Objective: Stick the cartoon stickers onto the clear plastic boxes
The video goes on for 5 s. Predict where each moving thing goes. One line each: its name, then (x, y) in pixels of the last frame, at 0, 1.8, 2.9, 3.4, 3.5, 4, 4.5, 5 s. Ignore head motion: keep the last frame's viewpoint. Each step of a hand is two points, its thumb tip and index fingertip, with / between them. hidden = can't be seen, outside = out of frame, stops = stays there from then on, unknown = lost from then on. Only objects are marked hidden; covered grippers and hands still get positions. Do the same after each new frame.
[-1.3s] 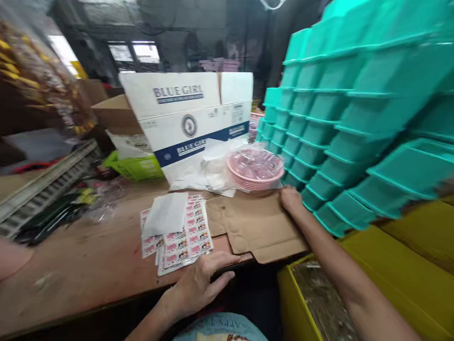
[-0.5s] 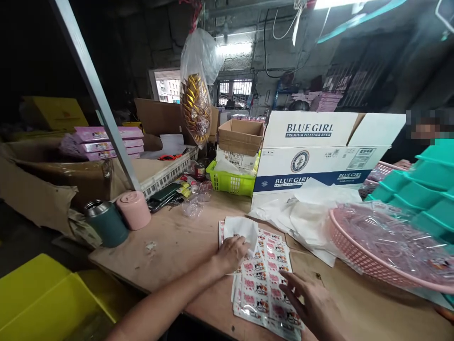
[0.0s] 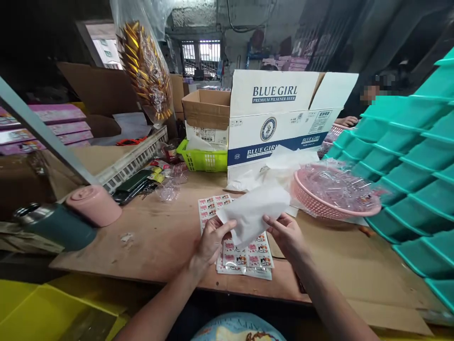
white backing paper: (252, 212) (244, 180) hidden hidden hidden hidden hidden hidden
cartoon sticker sheet: hidden (218, 216) (218, 216) (218, 216) (219, 216) (233, 218) (239, 240) (239, 243)
bunch of clear plastic boxes: (172, 183) (171, 183) (172, 217) (162, 225) stops
left hand: (238, 221)/(240, 214) (174, 173)/(170, 164) (181, 214)/(182, 196) (232, 237)/(236, 227) (232, 238)/(236, 229) (222, 217)/(208, 195) (239, 213)/(236, 213) (239, 211)/(238, 210)
right hand: (266, 213)/(263, 205) (241, 175)/(241, 174) (246, 238)/(235, 231) (245, 213)/(242, 210) (229, 207)/(231, 194) (243, 199)/(242, 191) (246, 206)/(254, 215) (250, 204)/(250, 208)

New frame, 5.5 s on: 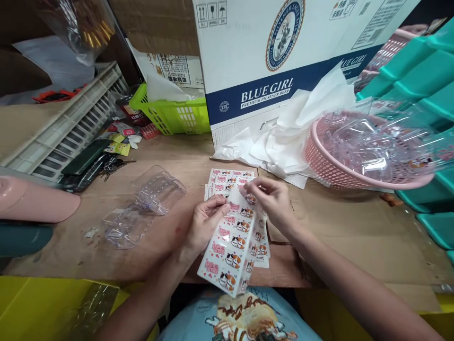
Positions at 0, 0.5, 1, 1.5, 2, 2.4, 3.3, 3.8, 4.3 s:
cartoon sticker sheet: (233, 239) (237, 240) (234, 248) stops
clear plastic box: (160, 189) (160, 189) (160, 189) (207, 179) (234, 204) (240, 192) (232, 215) stops
cartoon cat sticker: (248, 194) (248, 191) (185, 158) (237, 109) (274, 156) (303, 155) (236, 221) (236, 223) (238, 225)
left hand: (228, 207)/(231, 203) (236, 217)/(240, 194) (161, 206)/(135, 174) (173, 216)/(167, 193) (218, 237)/(221, 190) (223, 212)/(232, 203) (241, 231)/(239, 217) (240, 232)/(238, 219) (231, 220)/(235, 221)
right hand: (248, 185)/(249, 193) (258, 194)/(248, 187) (201, 200)/(204, 157) (220, 167)/(249, 122) (246, 201)/(263, 166) (249, 201)/(288, 158) (281, 255)/(251, 222) (275, 251)/(248, 223) (262, 254)/(244, 219)

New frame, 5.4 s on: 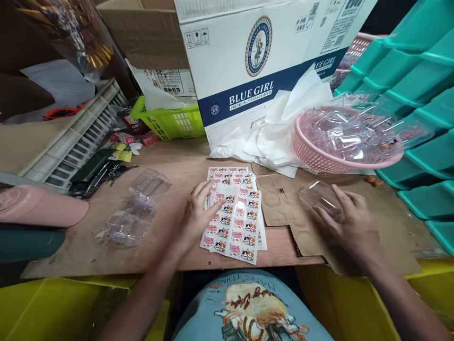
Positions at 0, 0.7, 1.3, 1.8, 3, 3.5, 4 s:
cartoon sticker sheet: (232, 223) (244, 213) (254, 217) (244, 210) (243, 195) stops
clear plastic box: (150, 187) (150, 187) (150, 187) (150, 187) (165, 185) (195, 179) (222, 193)
cartoon cat sticker: hidden hidden (242, 180) (238, 179) (207, 137) (217, 119) (237, 139)
left hand: (230, 202)/(224, 181) (226, 189)/(224, 186) (227, 193)/(231, 195) (238, 199)/(244, 181) (162, 188)/(172, 173) (180, 202)/(161, 171) (205, 188)/(206, 191)
right hand: (316, 206)/(329, 182) (244, 179)/(239, 168) (242, 178)/(241, 184) (250, 179)/(242, 180) (204, 188)/(211, 150) (204, 168)/(211, 138) (225, 193)/(241, 148)

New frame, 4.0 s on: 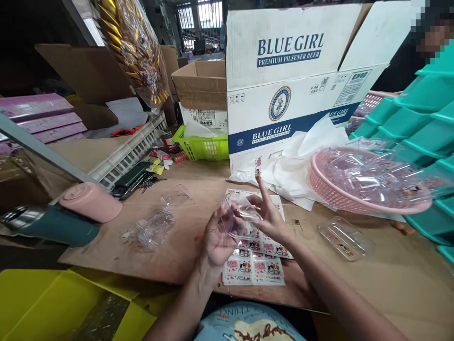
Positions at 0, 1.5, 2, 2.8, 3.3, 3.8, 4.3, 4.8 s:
clear plastic box: (239, 214) (244, 215) (244, 215) (245, 215) (249, 217) (248, 218) (246, 222) (251, 223)
cartoon cat sticker: (258, 169) (248, 218) (249, 217) (247, 218) (251, 218) (251, 219) (247, 220) (251, 221)
left hand: (226, 206)/(228, 209) (247, 225)/(245, 214) (247, 224)/(246, 213) (243, 220)/(244, 215) (243, 216)/(246, 216) (243, 216)/(246, 216) (235, 211)/(242, 211) (240, 213)/(247, 216)
right hand: (244, 213)/(260, 176) (273, 249)/(259, 223) (274, 248)/(259, 221) (270, 244)/(257, 222) (268, 242)/(256, 223) (269, 235)/(256, 224) (269, 229)/(254, 226) (263, 244)/(263, 224)

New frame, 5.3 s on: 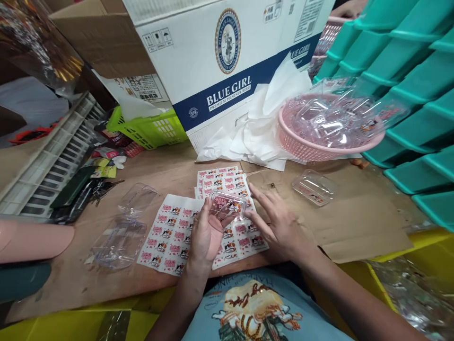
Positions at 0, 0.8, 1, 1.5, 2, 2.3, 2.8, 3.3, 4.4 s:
clear plastic box: (228, 207) (247, 219) (249, 221) (255, 217) (254, 213) (253, 213) (253, 212) (252, 212) (239, 209)
cartoon cat sticker: (228, 206) (249, 221) (250, 224) (254, 219) (251, 217) (251, 217) (250, 216) (248, 215) (244, 214)
left hand: (211, 198)/(220, 195) (240, 206)/(248, 207) (240, 208)/(248, 206) (255, 227)/(261, 217) (254, 230)/(260, 223) (254, 232)/(260, 224) (253, 227)/(260, 226) (251, 229)/(256, 224) (248, 230)/(246, 214)
right hand: (243, 215)/(241, 190) (270, 217)/(255, 201) (265, 246)/(252, 199) (258, 248)/(254, 191) (251, 241)/(260, 187) (251, 239)/(262, 187) (248, 239)/(264, 188) (248, 237)/(263, 189) (253, 225)/(247, 226)

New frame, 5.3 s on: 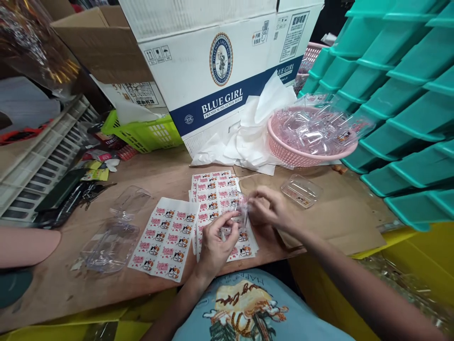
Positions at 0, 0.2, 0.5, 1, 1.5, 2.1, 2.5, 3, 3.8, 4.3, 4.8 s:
clear plastic box: (235, 211) (229, 211) (232, 203) (227, 196) (229, 196) (231, 204) (231, 210) stops
cartoon cat sticker: (243, 206) (276, 157) (238, 195) (232, 195) (239, 195) (259, 194) (239, 213) (237, 212) stops
left hand: (236, 226)/(238, 214) (234, 226)/(227, 206) (236, 202)/(251, 196) (222, 195)/(224, 193) (228, 201)/(226, 187) (234, 201)/(236, 195) (238, 217)/(236, 213) (239, 218)/(238, 208) (238, 219)/(236, 208) (238, 219)/(235, 206) (232, 212)/(232, 208)
right hand: (255, 193)/(256, 198) (275, 160)/(275, 163) (250, 208)/(235, 208) (247, 205)/(243, 193) (257, 200)/(256, 203) (279, 210)/(272, 206) (258, 219)/(252, 221) (254, 218)/(250, 222) (250, 217)/(247, 220) (249, 217)/(247, 220) (246, 217)/(245, 219)

